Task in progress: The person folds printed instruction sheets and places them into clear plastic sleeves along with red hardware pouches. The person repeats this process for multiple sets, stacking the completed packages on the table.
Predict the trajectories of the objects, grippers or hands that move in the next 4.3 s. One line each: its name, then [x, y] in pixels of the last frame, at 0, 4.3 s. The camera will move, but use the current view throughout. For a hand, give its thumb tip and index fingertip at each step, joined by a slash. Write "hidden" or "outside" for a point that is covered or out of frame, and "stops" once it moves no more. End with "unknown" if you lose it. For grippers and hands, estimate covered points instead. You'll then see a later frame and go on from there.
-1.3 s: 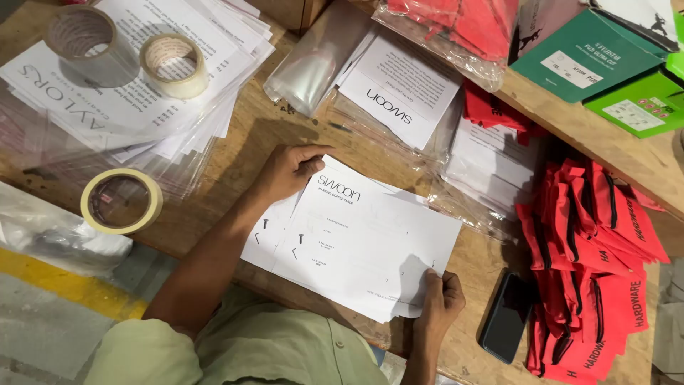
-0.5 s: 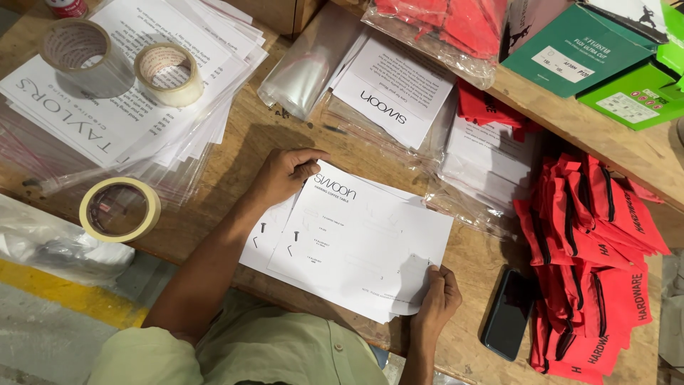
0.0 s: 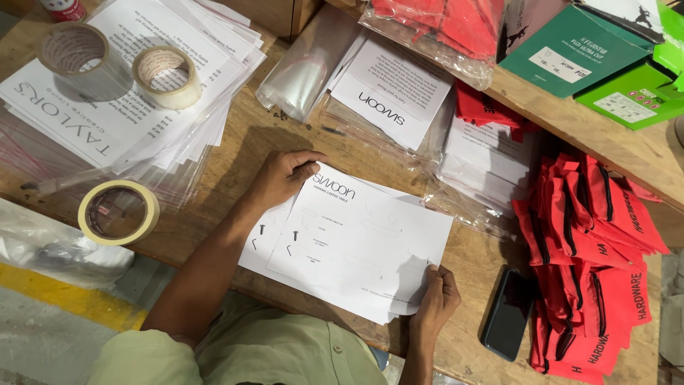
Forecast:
white Swoon instruction sheet: [363, 241] [354, 224]
left hand: [319, 169]/[325, 159] [304, 152]/[309, 146]

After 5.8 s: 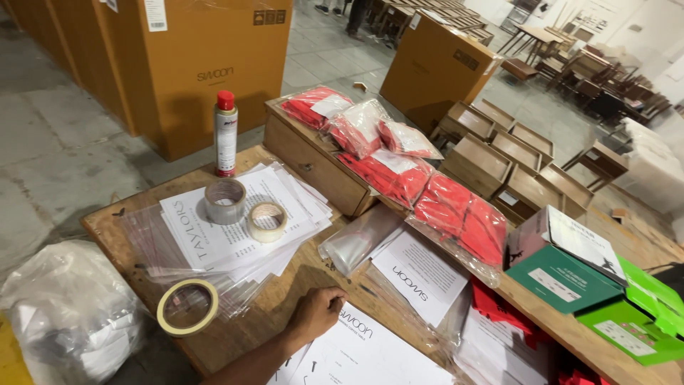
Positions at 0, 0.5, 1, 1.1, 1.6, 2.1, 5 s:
white Swoon instruction sheet: [369, 358] outside [371, 384] outside outside outside outside
left hand: [342, 301]/[346, 298] [335, 306]/[338, 299] [341, 302]/[343, 299] [342, 305]/[344, 302] [334, 309]/[337, 307] [338, 307]/[340, 304] [340, 329]/[339, 323]

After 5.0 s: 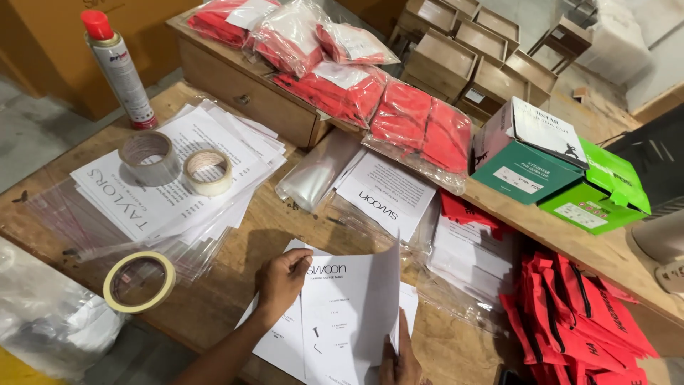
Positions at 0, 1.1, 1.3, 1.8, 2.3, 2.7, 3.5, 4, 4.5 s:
white Swoon instruction sheet: [351, 315] [338, 314] [339, 316] [335, 322] [335, 319] [335, 321] [330, 316] [328, 319] [331, 325]

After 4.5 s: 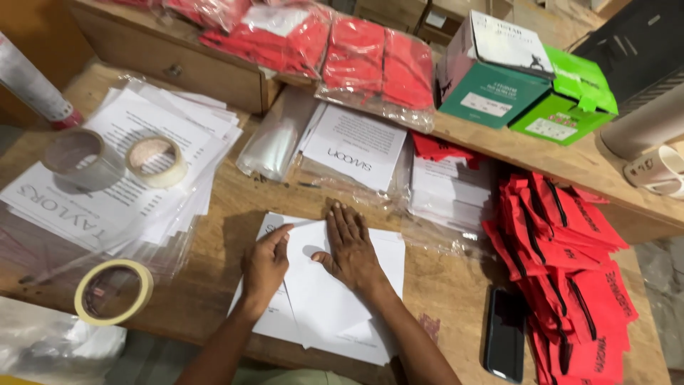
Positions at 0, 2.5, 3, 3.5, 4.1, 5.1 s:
white Swoon instruction sheet: [321, 287] hidden [328, 196] [350, 230] [330, 235] [326, 243]

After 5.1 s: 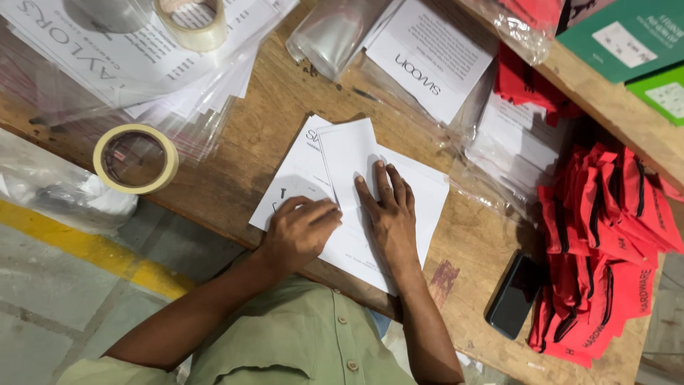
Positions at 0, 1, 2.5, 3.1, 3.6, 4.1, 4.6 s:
white Swoon instruction sheet: [351, 166] [348, 159] [329, 142] [343, 138] [347, 141] [359, 172] [315, 138]
red hardware pouch: [528, 86] [528, 86] [528, 86] [528, 86] [528, 86] [531, 80] [434, 152]
left hand: [338, 222]/[336, 215] [348, 213]/[337, 211] [341, 181]/[341, 148] [351, 176]/[351, 145] [347, 173]/[361, 147] [343, 158]/[338, 152] [298, 131]/[294, 123]
right hand: [372, 204]/[359, 177] [401, 211]/[408, 175] [354, 146]/[357, 113] [381, 225]/[387, 195] [363, 182]/[370, 186] [494, 92]/[514, 77] [394, 146]/[398, 124]

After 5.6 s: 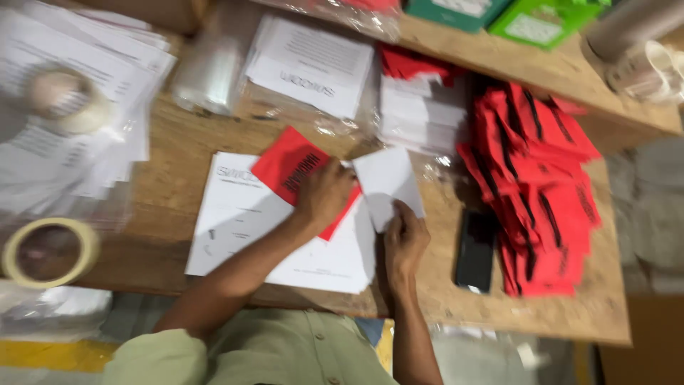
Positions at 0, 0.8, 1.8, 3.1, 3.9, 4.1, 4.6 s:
white Swoon instruction sheet: [388, 187] [361, 180] [379, 240] [365, 242] [358, 251] [355, 246] [346, 258]
red hardware pouch: [302, 178] [314, 205] [307, 203] [303, 196] [317, 178] [316, 170] [308, 180]
left hand: [351, 184]/[348, 175] [311, 255]/[311, 247] [331, 223]/[324, 223] [344, 222]/[336, 216] [344, 210]/[342, 207] stops
right hand: [399, 217]/[398, 201] [376, 198]/[368, 206] [378, 270]/[377, 252] [359, 268]/[358, 250] [353, 266]/[371, 241] [371, 251]/[399, 228] [363, 232]/[363, 218]

